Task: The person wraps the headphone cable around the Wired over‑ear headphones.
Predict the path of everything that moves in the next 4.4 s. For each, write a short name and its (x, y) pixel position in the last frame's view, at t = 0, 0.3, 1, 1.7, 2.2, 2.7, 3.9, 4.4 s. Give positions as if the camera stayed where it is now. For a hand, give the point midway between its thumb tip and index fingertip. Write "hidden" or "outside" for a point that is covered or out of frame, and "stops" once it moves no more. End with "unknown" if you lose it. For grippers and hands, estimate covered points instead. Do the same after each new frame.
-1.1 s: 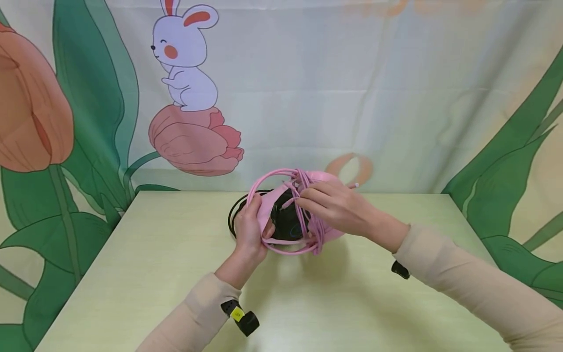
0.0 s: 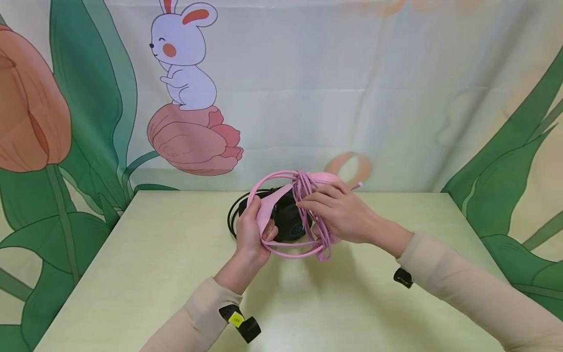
pink over-ear headphones with cable: (302, 213) (303, 214) (299, 208) (299, 209) (303, 210) (305, 214) (314, 213) (317, 210)
left hand: (257, 201) (257, 201) (254, 198) (254, 199) (256, 198) (257, 201) (268, 200) (272, 202)
right hand: (298, 207) (300, 211) (300, 209) (300, 224) (302, 230) (304, 234) (313, 234) (314, 231)

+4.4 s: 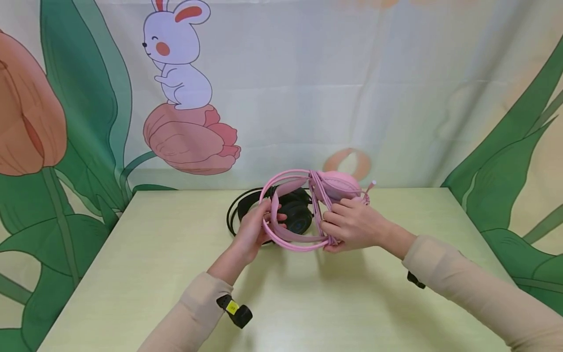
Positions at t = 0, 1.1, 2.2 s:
pink over-ear headphones with cable: (316, 208) (363, 183) (377, 202)
left hand: (270, 201) (241, 209) (228, 216)
right hand: (313, 229) (340, 202) (347, 214)

